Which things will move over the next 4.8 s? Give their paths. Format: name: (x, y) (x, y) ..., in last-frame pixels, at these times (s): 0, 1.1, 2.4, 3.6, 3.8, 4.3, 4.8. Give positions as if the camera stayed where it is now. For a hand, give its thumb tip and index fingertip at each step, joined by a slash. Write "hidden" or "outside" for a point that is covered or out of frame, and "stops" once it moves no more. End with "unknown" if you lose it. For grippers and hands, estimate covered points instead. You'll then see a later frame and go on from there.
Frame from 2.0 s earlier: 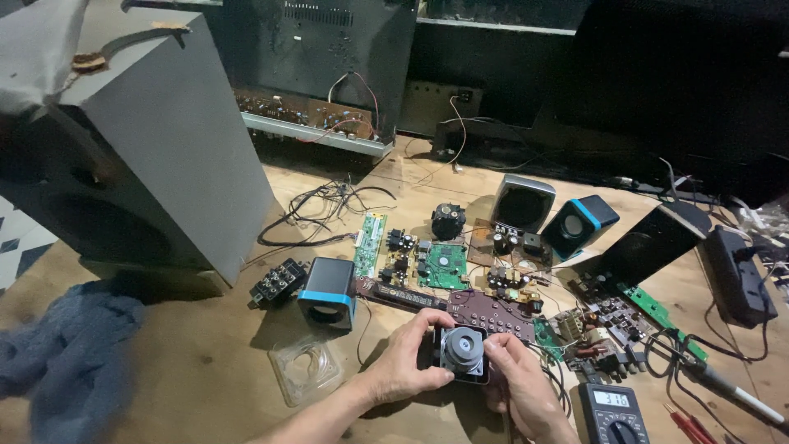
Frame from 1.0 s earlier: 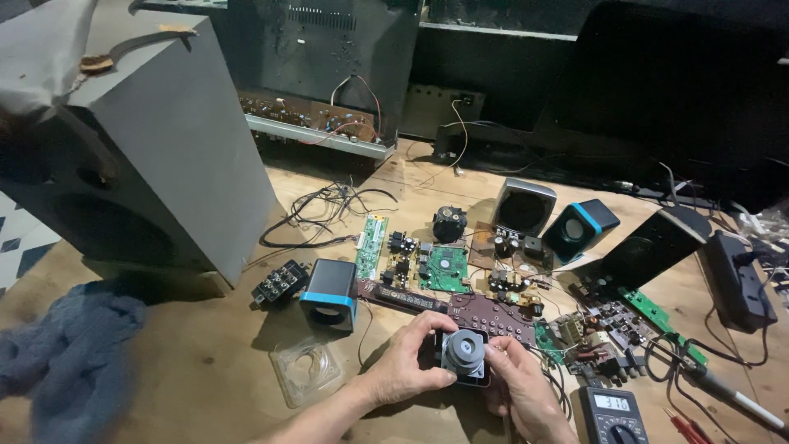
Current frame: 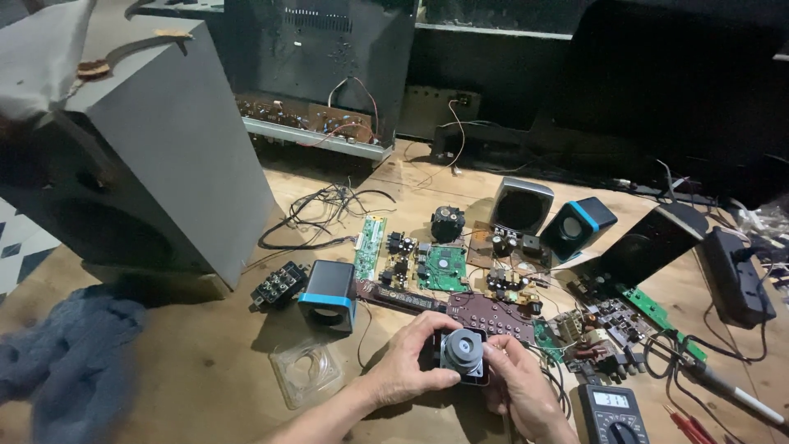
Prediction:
left hand: (453, 378)/(458, 333) (456, 382)/(462, 332) (452, 379)/(454, 324) (460, 378)/(460, 326) (461, 379)/(460, 327) (459, 387)/(455, 320) (447, 387)/(456, 312)
right hand: (490, 345)/(486, 353) (491, 346)/(486, 353) (501, 346)/(496, 338) (482, 346)/(477, 340) (483, 347)/(478, 341) (490, 344)/(482, 332) (490, 347)/(481, 340)

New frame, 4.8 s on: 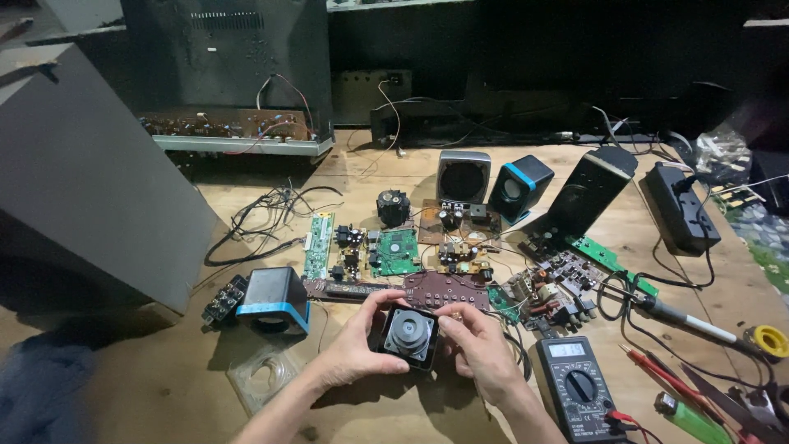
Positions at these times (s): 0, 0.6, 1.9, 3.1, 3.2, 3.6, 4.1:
metal tweezers: hidden hidden (480, 385) hidden hidden (505, 366) (500, 367)
left hand: (403, 370)/(405, 294) (395, 369)/(406, 297) (425, 379)/(398, 307) (382, 339)/(378, 325) (382, 336)/(377, 326) (380, 313)/(380, 311) (382, 310)/(383, 308)
right hand: (446, 321)/(437, 317) (445, 323)/(438, 323) (455, 317)/(443, 318) (466, 324)/(455, 320) (466, 326)/(455, 321) (482, 315)/(474, 312) (471, 316)/(457, 308)

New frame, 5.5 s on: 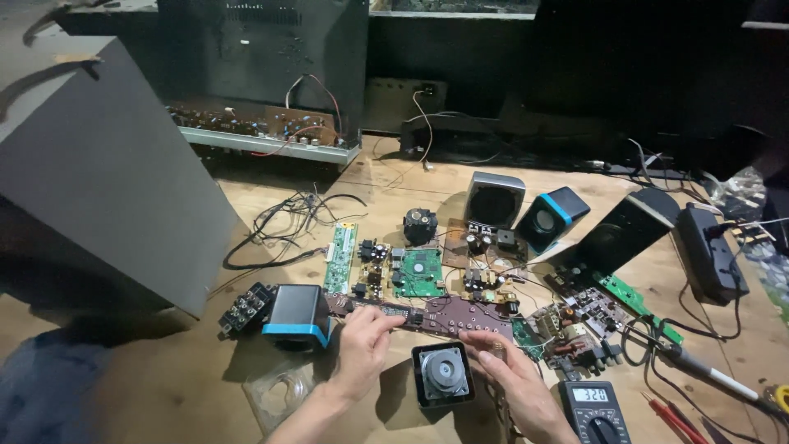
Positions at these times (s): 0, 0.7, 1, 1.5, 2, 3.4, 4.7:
left hand: (388, 333)/(403, 323) (394, 335)/(401, 329) (404, 343)/(417, 337) (404, 341)/(412, 330) (400, 338)/(406, 331) (436, 417)/(430, 349) (438, 418)/(430, 351)
right hand: (486, 352)/(466, 338) (480, 357)/(460, 342) (477, 358)/(458, 340) (477, 361)/(458, 339) (479, 362)/(458, 340) (495, 338)/(484, 338) (474, 357)/(462, 356)

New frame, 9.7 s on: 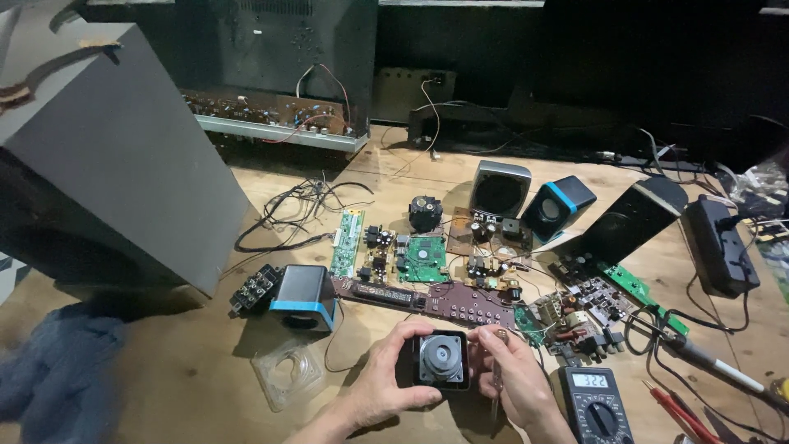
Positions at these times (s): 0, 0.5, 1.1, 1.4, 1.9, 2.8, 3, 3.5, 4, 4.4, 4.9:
metal tweezers: (497, 390) (499, 390) (497, 382) (499, 382) (498, 382) (497, 377) (498, 368) (512, 373) (504, 382) stops
left hand: (433, 397)/(430, 333) (420, 386)/(425, 332) (423, 386)/(426, 334) (424, 386)/(426, 336) (423, 386)/(427, 337) (431, 396)/(430, 330) (432, 396)/(430, 334) (430, 392)/(430, 335) stops
right hand: (486, 330)/(471, 337) (484, 336)/(475, 337) (474, 348)/(462, 347) (474, 348)/(463, 345) (474, 348)/(463, 345) (522, 316)/(498, 341) (533, 313)/(506, 336) (520, 315)/(495, 345) (476, 358)/(468, 364) stops

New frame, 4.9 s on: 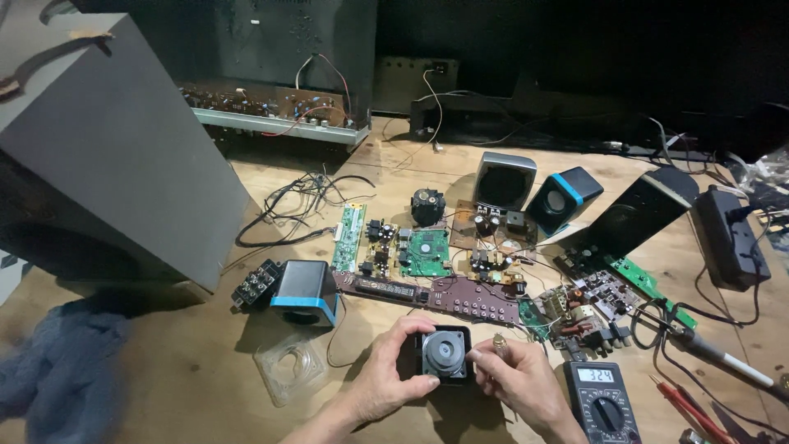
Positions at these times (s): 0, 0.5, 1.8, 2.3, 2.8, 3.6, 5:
metal tweezers: (505, 376) (505, 376) (504, 351) stops
left hand: (431, 383)/(432, 332) (431, 384)/(432, 332) (417, 379)/(420, 330) stops
right hand: (477, 355)/(469, 360) (477, 356)/(469, 362) (488, 355)/(487, 348) stops

